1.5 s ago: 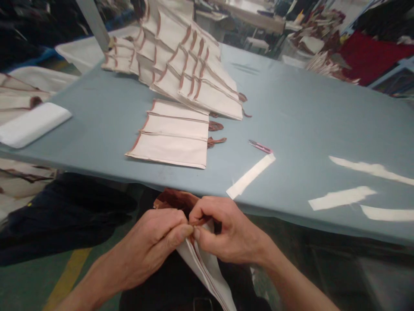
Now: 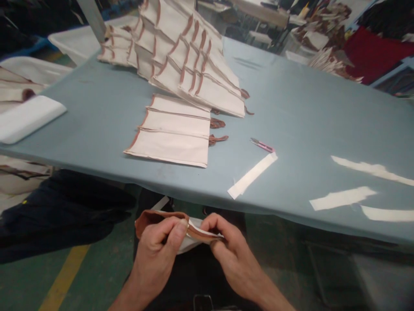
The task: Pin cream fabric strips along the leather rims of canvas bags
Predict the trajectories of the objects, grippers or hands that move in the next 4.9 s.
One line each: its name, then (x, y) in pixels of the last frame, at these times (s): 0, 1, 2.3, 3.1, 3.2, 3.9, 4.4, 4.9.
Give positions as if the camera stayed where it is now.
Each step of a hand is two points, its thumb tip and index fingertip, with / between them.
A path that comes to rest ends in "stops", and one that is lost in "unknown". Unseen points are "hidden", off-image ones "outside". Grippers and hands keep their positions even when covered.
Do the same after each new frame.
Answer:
cream canvas bag with leather rim: (180, 232) (188, 222) (217, 224) stops
cream fabric strip: (253, 175) (253, 175) (253, 175) (253, 173) (253, 172) (254, 167) (269, 139) (303, 119)
left hand: (184, 221)/(187, 242) (198, 216)/(198, 233) (226, 200)/(227, 198) (228, 198)/(232, 194) (228, 199)/(232, 194) (220, 204)/(230, 190) (221, 202)/(232, 190) (223, 202)/(232, 189)
right hand: (213, 242)/(204, 241) (206, 236)/(208, 241) (243, 189)/(239, 194) (244, 188)/(244, 195) (249, 185)/(246, 191) (275, 156)/(270, 163) (293, 112)/(296, 111) (324, 104)/(328, 103)

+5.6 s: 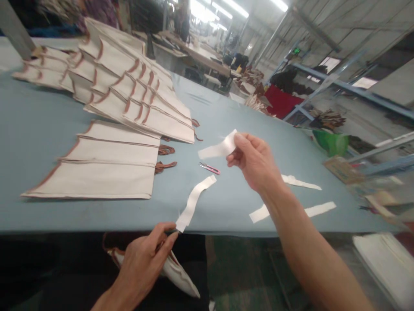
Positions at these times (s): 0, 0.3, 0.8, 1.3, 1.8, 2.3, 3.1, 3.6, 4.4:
cream canvas bag with leather rim: (165, 266) (165, 266) (165, 266) (165, 266) (165, 266) (110, 297) (116, 297) (108, 289) (101, 297)
cream fabric strip: (219, 149) (179, 190) (144, 255) (122, 272) (109, 286) (139, 267) (133, 284) (122, 292) (107, 289)
left hand: (174, 233)/(176, 231) (206, 262)/(211, 242) (126, 250)/(146, 245) (127, 275)/(145, 269) (131, 286)/outside (68, 283)/outside (95, 308)/outside (96, 266)/(93, 300) (91, 265)/(84, 303)
right hand: (233, 130)/(232, 146) (188, 176)/(190, 187) (188, 252)/(185, 260) (176, 274)/(178, 276) (109, 275)/(104, 286) (136, 278)/(133, 289) (135, 272)/(132, 288) (115, 287)/(123, 309) (104, 277)/(112, 290)

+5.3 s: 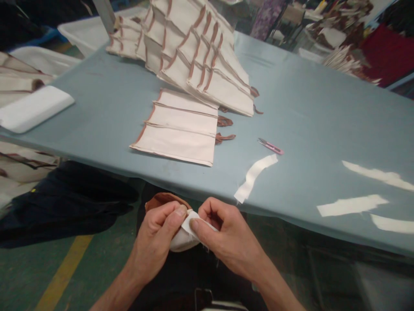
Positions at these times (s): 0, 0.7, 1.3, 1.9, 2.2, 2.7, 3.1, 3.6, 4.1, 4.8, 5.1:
cream canvas bag with leather rim: (179, 229) (177, 227) (178, 224) (177, 222) (173, 226) (178, 241) (179, 239) (181, 229) (184, 234) (186, 236) (185, 243)
cream fabric strip: (199, 228) (198, 234) (199, 241) (201, 243) (204, 244) (206, 273) (206, 270) (207, 273) (210, 282) (209, 281) (207, 290)
left hand: (184, 207)/(178, 232) (186, 229)/(186, 234) (180, 228)/(189, 238) (187, 231)/(198, 237) (183, 223)/(194, 231) (181, 238)/(189, 251) (177, 232)/(185, 244) (173, 237)/(197, 244) (183, 235)/(179, 257) (196, 231)/(180, 256) (194, 236)/(173, 268)
right hand: (194, 223)/(204, 228) (189, 224)/(201, 230) (187, 227)/(199, 233) (196, 221)/(199, 227) (202, 204)/(201, 211) (192, 240)/(188, 231) (192, 235)/(200, 242) (196, 238)/(200, 241) (209, 243)/(203, 250) (206, 240)/(203, 251) (197, 251)/(208, 263)

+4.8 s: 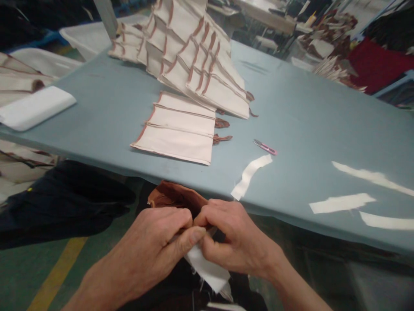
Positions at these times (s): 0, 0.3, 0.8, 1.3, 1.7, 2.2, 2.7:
cream canvas bag with leather rim: (186, 226) (185, 232) (182, 239) (181, 250) (189, 239) (186, 232) (202, 230)
cream fabric strip: (207, 268) (206, 275) (205, 292) (217, 293) (228, 293) (208, 275) hidden
left hand: (195, 223)/(180, 246) (193, 226)/(173, 257) (198, 255)/(177, 278) outside/(220, 299) (225, 266)/(204, 292) (213, 296)/(173, 258) (165, 207)/(175, 243)
right hand: (205, 232)/(202, 241) (196, 240)/(206, 251) (201, 262)/(206, 278) (212, 306)/(225, 310) (222, 252)/(223, 264) (187, 248)/(208, 257) (228, 197)/(231, 211)

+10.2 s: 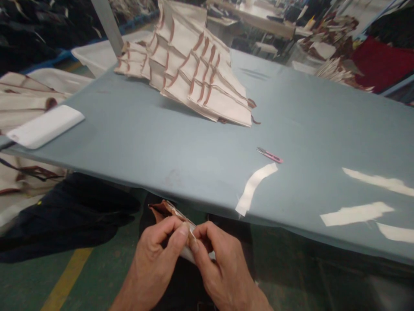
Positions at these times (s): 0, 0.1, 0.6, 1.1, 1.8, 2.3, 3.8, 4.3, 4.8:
cream canvas bag with leather rim: (183, 238) (186, 238) (188, 236) (193, 233) (220, 240) (222, 243) (227, 233) stops
cream fabric strip: (253, 184) (253, 184) (253, 184) (253, 184) (253, 184) (253, 184) (249, 188) (269, 181) (294, 166)
cream fabric strip: hidden hidden hidden hidden hidden hidden (235, 191) (251, 183) (250, 189)
left hand: (187, 227)/(183, 252) (190, 225)/(188, 248) (189, 223)/(191, 246) (198, 222)/(202, 241) (226, 223)/(223, 239) (219, 210)/(219, 210) (226, 202)/(225, 203) (225, 197)/(237, 188) (218, 200)/(236, 188)
right hand: (192, 236)/(194, 249) (195, 234)/(197, 248) (200, 234)/(204, 249) (204, 225)/(207, 237) (249, 210)/(249, 203) (244, 198)/(240, 203) (258, 190)/(254, 192) (294, 177)/(288, 179) (327, 148)/(318, 151)

